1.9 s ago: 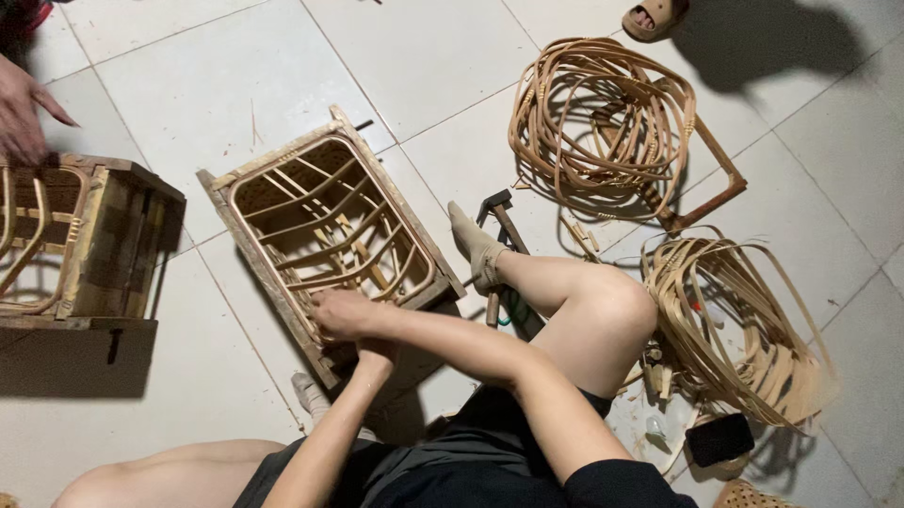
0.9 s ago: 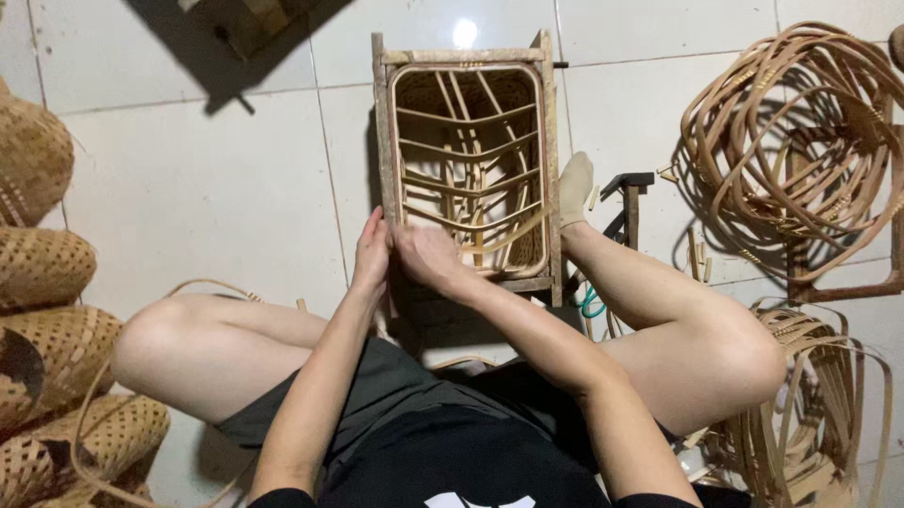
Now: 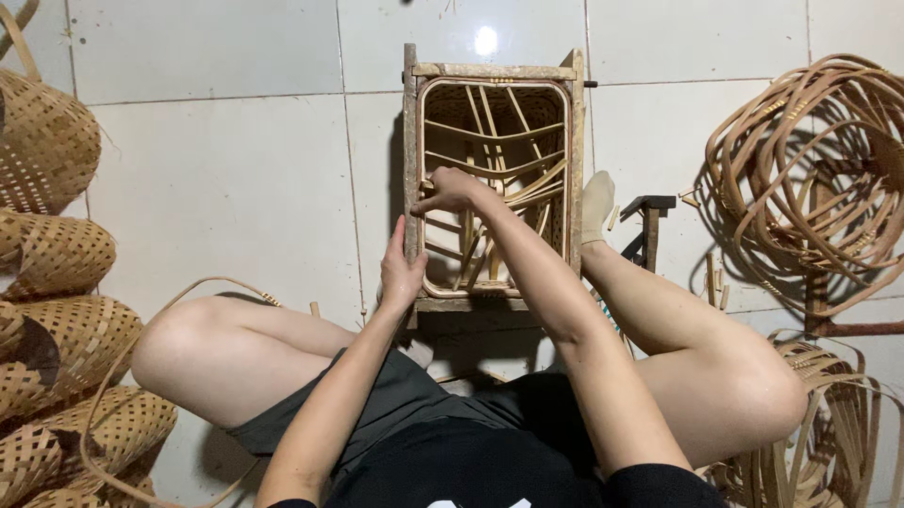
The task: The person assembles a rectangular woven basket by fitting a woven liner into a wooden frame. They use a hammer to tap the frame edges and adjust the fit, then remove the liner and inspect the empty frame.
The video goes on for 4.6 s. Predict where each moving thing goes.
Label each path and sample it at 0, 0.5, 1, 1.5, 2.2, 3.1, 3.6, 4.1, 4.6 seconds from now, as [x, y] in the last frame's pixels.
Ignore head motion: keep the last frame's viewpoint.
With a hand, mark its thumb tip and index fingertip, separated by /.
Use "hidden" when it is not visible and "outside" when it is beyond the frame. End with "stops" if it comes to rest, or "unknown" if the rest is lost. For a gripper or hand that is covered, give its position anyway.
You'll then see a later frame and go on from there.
large bunch of bamboo strips: [508, 190] [490, 181] [506, 136] [579, 155] [543, 165] [531, 176] [522, 178] [490, 162] [463, 192]
left hand: [425, 255]/[400, 216] [416, 212]/[388, 181] [416, 209]/[388, 178] [416, 202]/[386, 179] [420, 199]/[387, 174] [424, 201]/[391, 177] [419, 201]/[388, 176] [468, 188]/[433, 163] [485, 180]/[493, 178]
right hand: [419, 208]/[434, 196] [431, 187]/[436, 180] [413, 152]/[436, 146] [500, 126]/[494, 129] [475, 130]/[484, 114] [486, 120]/[488, 84] [469, 133]/[476, 118] [450, 95]/[468, 92] [446, 122]/[493, 60]

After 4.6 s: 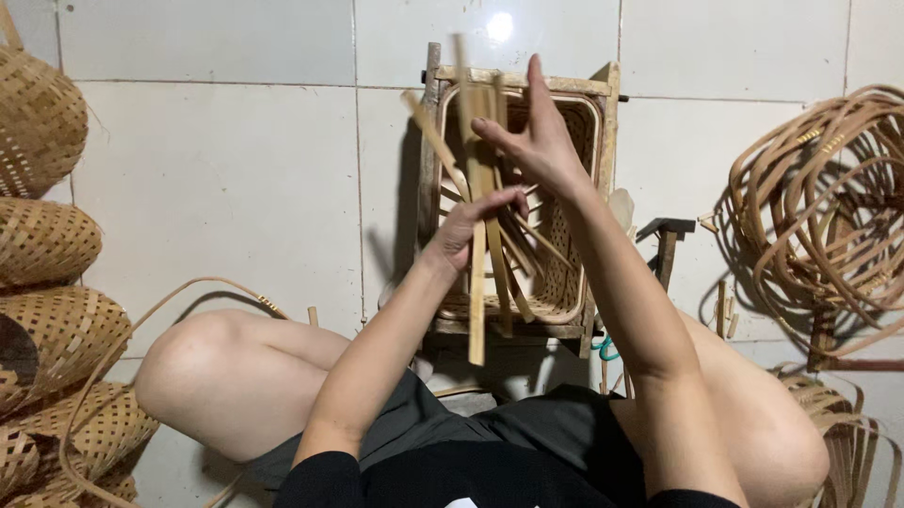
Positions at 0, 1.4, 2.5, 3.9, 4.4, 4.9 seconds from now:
large bunch of bamboo strips: [483, 205] [271, 11] hidden hidden hidden hidden
pair of long bamboo strips: hidden [483, 235] [467, 162] [703, 271] stops
small bunch of curved bamboo strips: hidden [489, 239] [489, 239] [481, 218] [488, 219] [489, 197]
left hand: [508, 192]/[516, 188] [447, 198]/[426, 161] [434, 183]/[423, 145] [434, 177]/[422, 141] stops
right hand: [471, 125]/[529, 54] [410, 23]/[410, 10] [471, 174]/[482, 147] [486, 270]/[476, 249] [493, 231]/[487, 217] [482, 211]/[488, 199]

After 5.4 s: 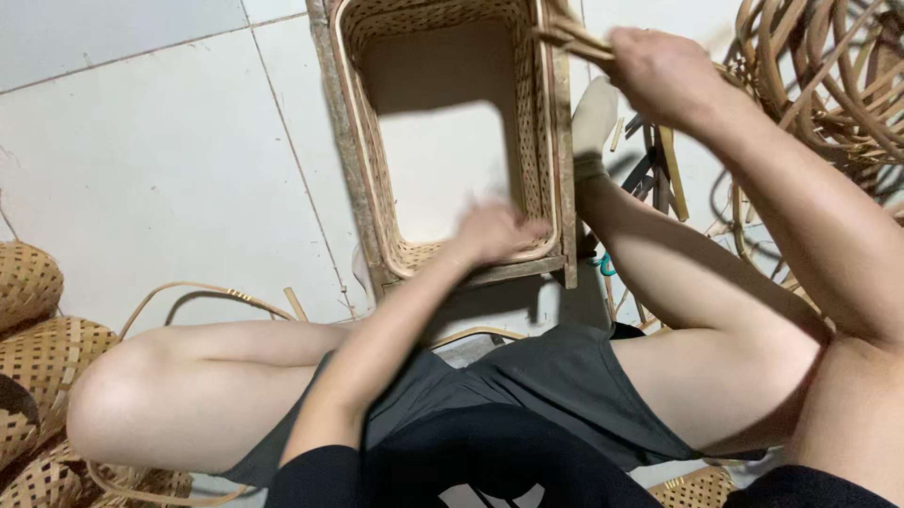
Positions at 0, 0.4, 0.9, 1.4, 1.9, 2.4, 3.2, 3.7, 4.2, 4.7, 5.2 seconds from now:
wooden frame with woven basket liner: [449, 134] [450, 129] [455, 119] [447, 123] [762, 181] [497, 129] [484, 176] [449, 184] [455, 193] stops
small bunch of curved bamboo strips: [593, 45] [706, 89] stops
single curved bamboo strip: hidden hidden hidden hidden outside [834, 184] [785, 128] stops
metal socket wrench: hidden hidden hidden hidden hidden hidden [691, 170] [622, 8] [597, 16] [577, 21] [583, 37]
left hand: [540, 219]/[493, 224] [567, 257]/[523, 254] [453, 176]/[405, 146] [520, 163]/[511, 118] [723, 461]/[812, 416] [522, 286]/[535, 256] [449, 112]/[445, 86] [349, 31]/[342, 29] [356, 39]/[348, 34] [350, 45]/[345, 42] [357, 35]/[347, 33]
right hand: [608, 74]/[610, 67] [538, 146]/[529, 137] [548, 219]/[560, 218] [535, 228]/[535, 223] [790, 214]/[795, 193] [730, 219]/[745, 207] [707, 173]/[705, 151] outside/[637, 7] outside/[606, 9] [559, 39]/outside [549, 41]/[549, 33]

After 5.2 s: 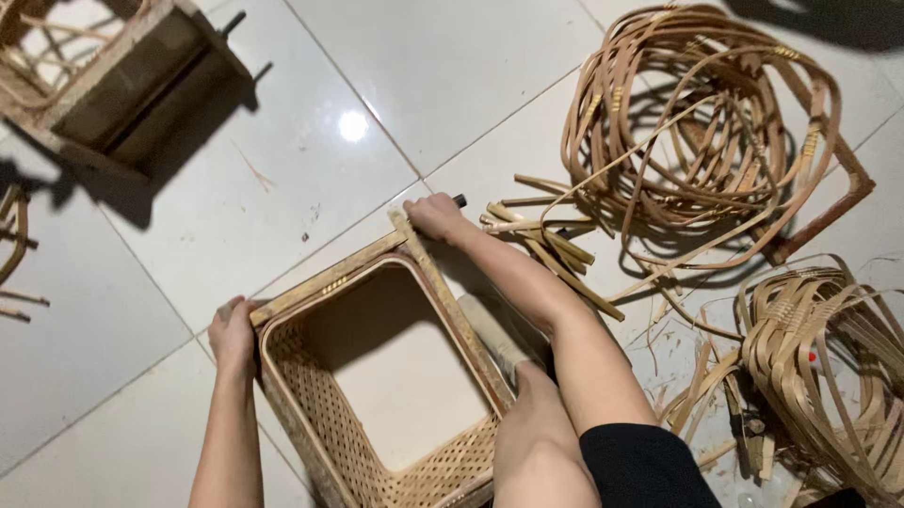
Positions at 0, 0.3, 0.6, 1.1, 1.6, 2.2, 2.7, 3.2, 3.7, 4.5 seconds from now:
wooden frame with woven basket liner: [384, 388] [392, 385] [405, 386] [409, 395] [400, 383] [388, 389] [386, 400] [382, 404] [385, 395] [391, 391]
metal socket wrench: [444, 206] [455, 205] [466, 204] hidden hidden hidden [453, 217] stops
left hand: [249, 305]/[243, 300] [264, 302]/[274, 311] [270, 302]/[281, 315] [269, 303]/[274, 319] [260, 302]/[265, 320] [257, 312]/[272, 310] [255, 320]/[262, 328] [256, 318]/[256, 326] [261, 318]/[264, 340] [261, 311]/[265, 333]
right hand: [418, 220]/[416, 214] [434, 241]/[425, 218] [424, 239]/[422, 230] [422, 233]/[419, 228] [430, 232]/[420, 222] [443, 233]/[438, 219] [431, 232]/[423, 217] [423, 225]/[421, 215] [434, 247]/[434, 236] [426, 228]/[425, 220]

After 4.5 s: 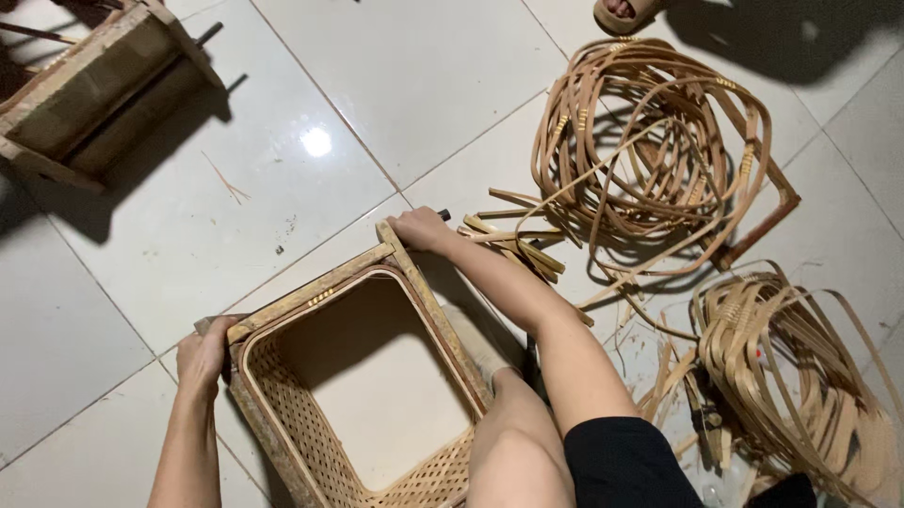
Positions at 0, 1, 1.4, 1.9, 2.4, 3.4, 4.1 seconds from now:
metal socket wrench: [431, 219] [428, 229] [431, 219] [414, 234] [432, 212] hidden [426, 218]
left hand: [230, 317]/[233, 341] [237, 319]/[231, 342] [231, 324]/[205, 328] [223, 318]/[193, 326] [228, 313]/[197, 321] stops
right hand: [398, 232]/[397, 224] [420, 249]/[396, 227] [400, 241]/[402, 230] [404, 238]/[395, 217] [397, 223]/[388, 211] [398, 223]/[392, 213] [402, 219]/[395, 206]

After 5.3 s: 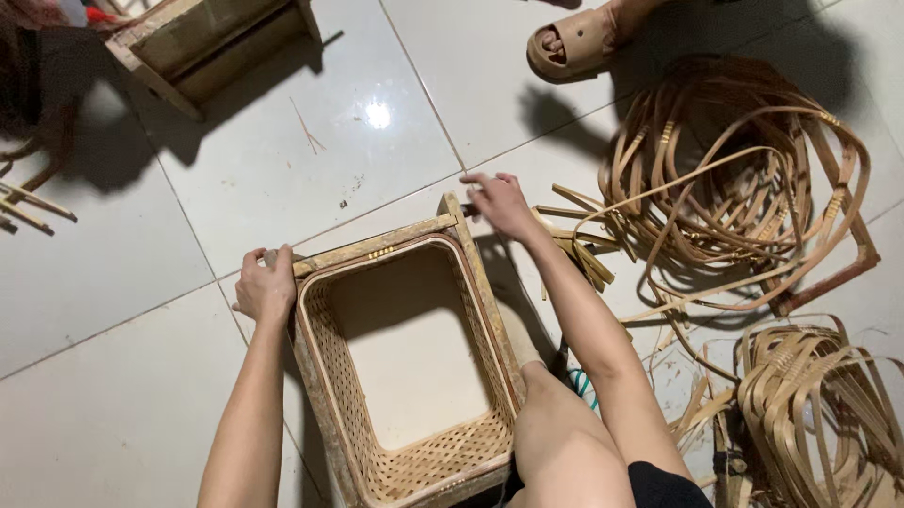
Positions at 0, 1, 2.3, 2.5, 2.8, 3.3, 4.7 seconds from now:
wooden frame with woven basket liner: [407, 370] [400, 364] [401, 370] [404, 371] [411, 369] [380, 305] [374, 256]
metal socket wrench: [480, 206] [421, 204] [379, 210] [452, 211] [509, 309] [468, 240] [525, 353]
left hand: [286, 246]/[261, 250] [280, 244]/[276, 250] [288, 252]/[293, 259] [296, 302]/[269, 290] [358, 419]/[302, 369] [321, 347]/[267, 298] [340, 403]/[327, 398]
right hand: [468, 190]/[461, 178] [383, 200]/[362, 199] [390, 217]/[360, 201] [451, 232]/[447, 192] [486, 336]/[495, 287] [455, 261]/[464, 212] [522, 369]/[511, 350]

